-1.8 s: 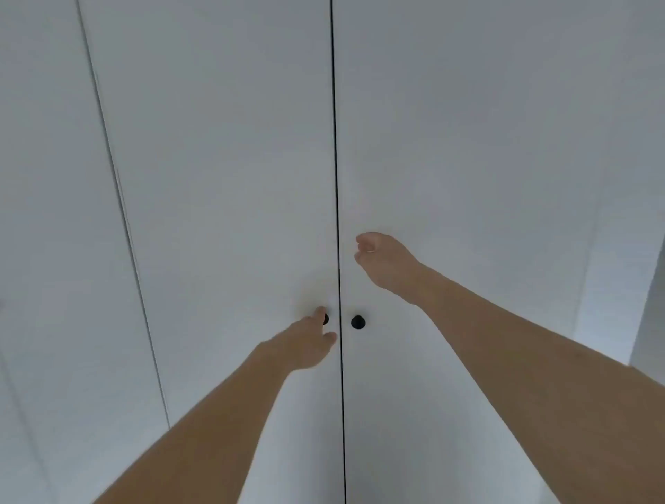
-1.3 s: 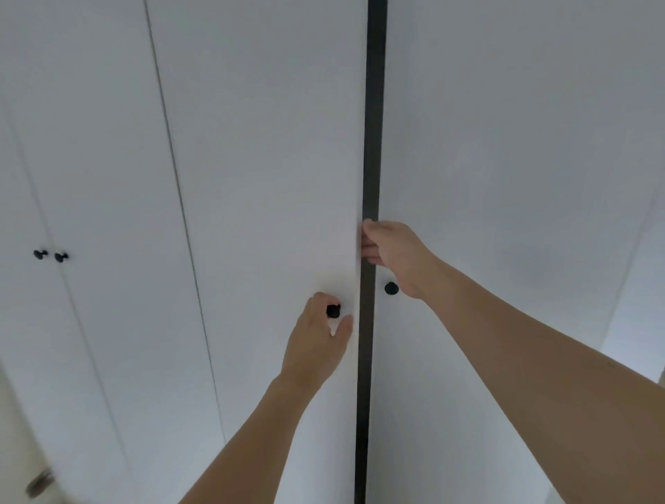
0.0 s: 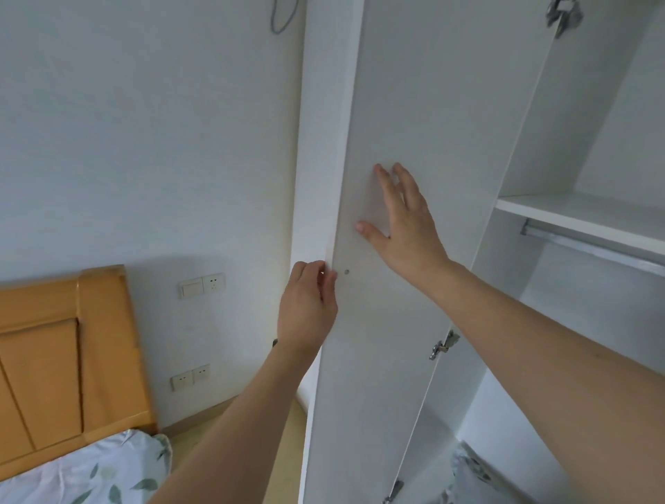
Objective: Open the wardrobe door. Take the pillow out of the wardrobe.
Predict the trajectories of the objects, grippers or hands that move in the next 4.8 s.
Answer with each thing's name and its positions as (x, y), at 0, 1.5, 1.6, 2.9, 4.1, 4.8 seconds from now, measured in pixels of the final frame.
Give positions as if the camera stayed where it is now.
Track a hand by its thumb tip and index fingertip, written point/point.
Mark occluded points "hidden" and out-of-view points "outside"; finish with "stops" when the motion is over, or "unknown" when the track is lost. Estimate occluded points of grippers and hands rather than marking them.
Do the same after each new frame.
white wardrobe door with black knob: (405, 260) (466, 254) stops
left hand: (329, 272)/(326, 273) outside outside unknown
right hand: (358, 219)/(380, 167) outside outside unknown

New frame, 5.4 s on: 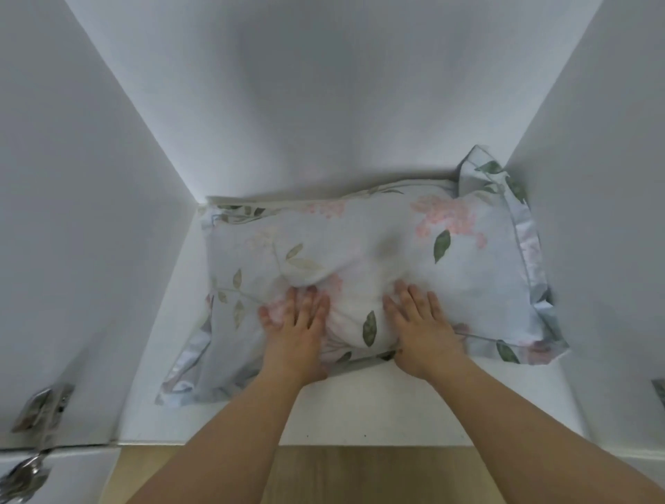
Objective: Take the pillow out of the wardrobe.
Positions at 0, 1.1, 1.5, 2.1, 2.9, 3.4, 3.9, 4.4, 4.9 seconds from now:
floral pillow: (369, 279) (277, 211) hidden hidden hidden hidden hidden hidden hidden
left hand: (331, 363)/(321, 293) (306, 319)/(306, 289) unknown
right hand: (393, 343)/(387, 290) (369, 283)/(368, 285) unknown

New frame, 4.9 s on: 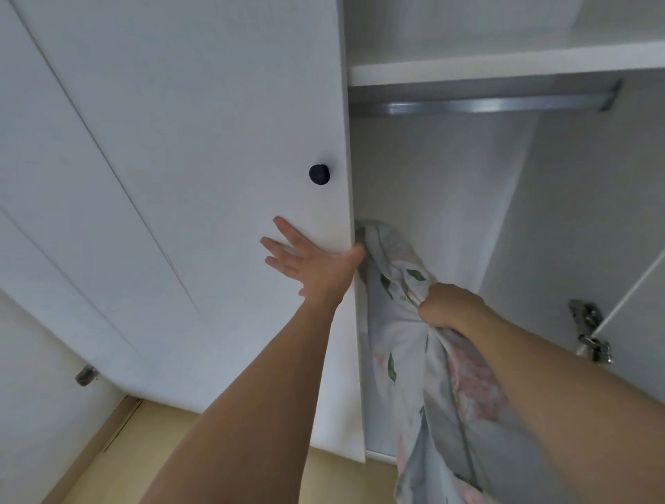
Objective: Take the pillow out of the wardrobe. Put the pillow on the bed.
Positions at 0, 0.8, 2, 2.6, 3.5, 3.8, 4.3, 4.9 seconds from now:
white wardrobe door with black knob: (234, 182) (226, 169) hidden (135, 172) stops
white wardrobe door with black knob: (639, 333) (639, 333) outside outside (458, 207) (459, 193) (476, 192) (488, 189)
floral pillow: (442, 379) (414, 461) hidden outside outside outside outside (338, 425)
left hand: (362, 240)/(276, 218) (374, 248)/(294, 227) unknown
right hand: (429, 307)/(432, 312) (455, 391)/(458, 389) unknown

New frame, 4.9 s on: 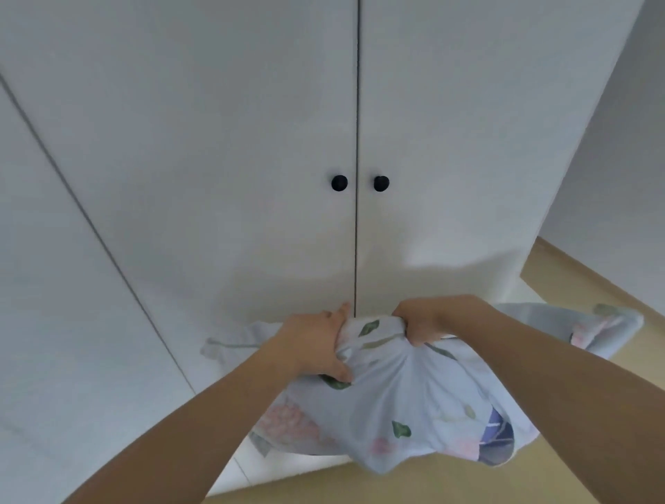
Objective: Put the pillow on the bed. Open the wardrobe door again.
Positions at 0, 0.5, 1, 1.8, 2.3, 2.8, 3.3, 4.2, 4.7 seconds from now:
floral pillow: (400, 385) (221, 448) hidden hidden hidden hidden hidden hidden hidden
left hand: (354, 381)/(351, 301) (132, 452)/(123, 448) unknown
right hand: (414, 334)/(402, 343) (230, 378)/(216, 383) outside unknown

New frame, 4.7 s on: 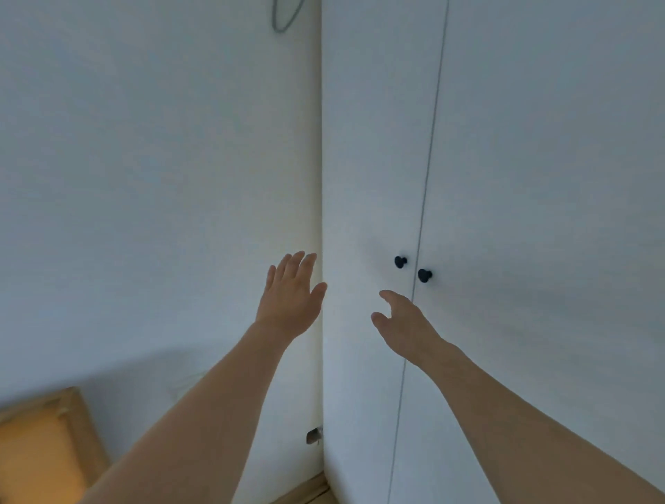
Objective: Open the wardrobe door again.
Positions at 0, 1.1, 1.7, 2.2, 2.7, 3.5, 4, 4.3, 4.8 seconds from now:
white wardrobe door with black knob: (371, 255) (343, 236) (286, 236) (268, 235) (265, 239) (282, 198) stops
white wardrobe door with black knob: (540, 281) (540, 281) (540, 281) (540, 281) (540, 281) (540, 281) (540, 281) (569, 350) (486, 341)
left hand: (320, 281)/(310, 252) (368, 249)/(339, 266) (242, 244)/(226, 208) (191, 230)/(178, 201) (190, 230)/(179, 205) (395, 250)/(402, 225) (418, 250)/(429, 262) (416, 260)/(421, 277) (385, 275)/(388, 288)
right hand: (375, 313)/(380, 292) (352, 303)/(361, 319) (249, 281)/(270, 226) (225, 248)/(235, 203) (238, 241)/(239, 206) (402, 170)/(405, 136) (422, 179)/(434, 151) (413, 186)/(430, 170) (373, 191)/(391, 190)

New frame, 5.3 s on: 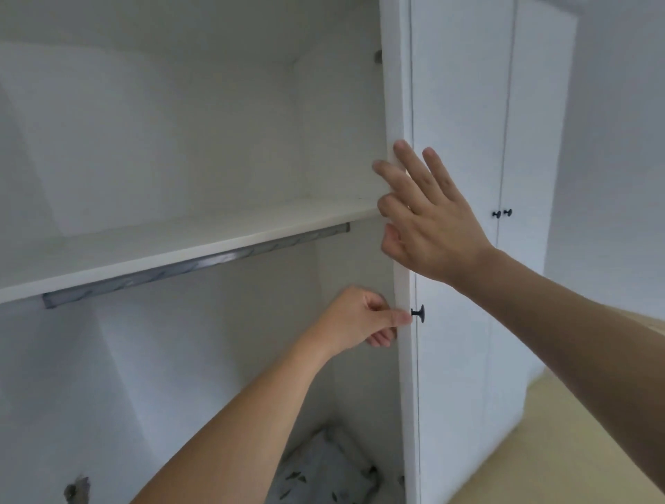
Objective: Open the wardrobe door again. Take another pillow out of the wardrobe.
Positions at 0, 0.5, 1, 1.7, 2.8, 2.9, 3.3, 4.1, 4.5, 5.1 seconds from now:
white wardrobe door with black knob: (401, 281) (472, 257) (501, 239) outside stops
floral pillow: (322, 470) (322, 470) (322, 470) (322, 470) (322, 470) (322, 470) outside outside (305, 479) (305, 388)
left hand: (414, 318)/(395, 330) (565, 309)/(474, 254) (629, 278)/(523, 237) (397, 290)/(374, 258) (284, 483)/(275, 462) outside/(286, 491) outside outside (272, 475)/(276, 474) (269, 383)/(271, 386)
right hand: (397, 217)/(396, 208) (532, 200)/(534, 158) (611, 186)/(623, 137) (423, 236)/(432, 198) (296, 451)/(289, 429) (302, 479)/(294, 457) outside outside (318, 444)/(316, 446) (317, 388)/(307, 352)

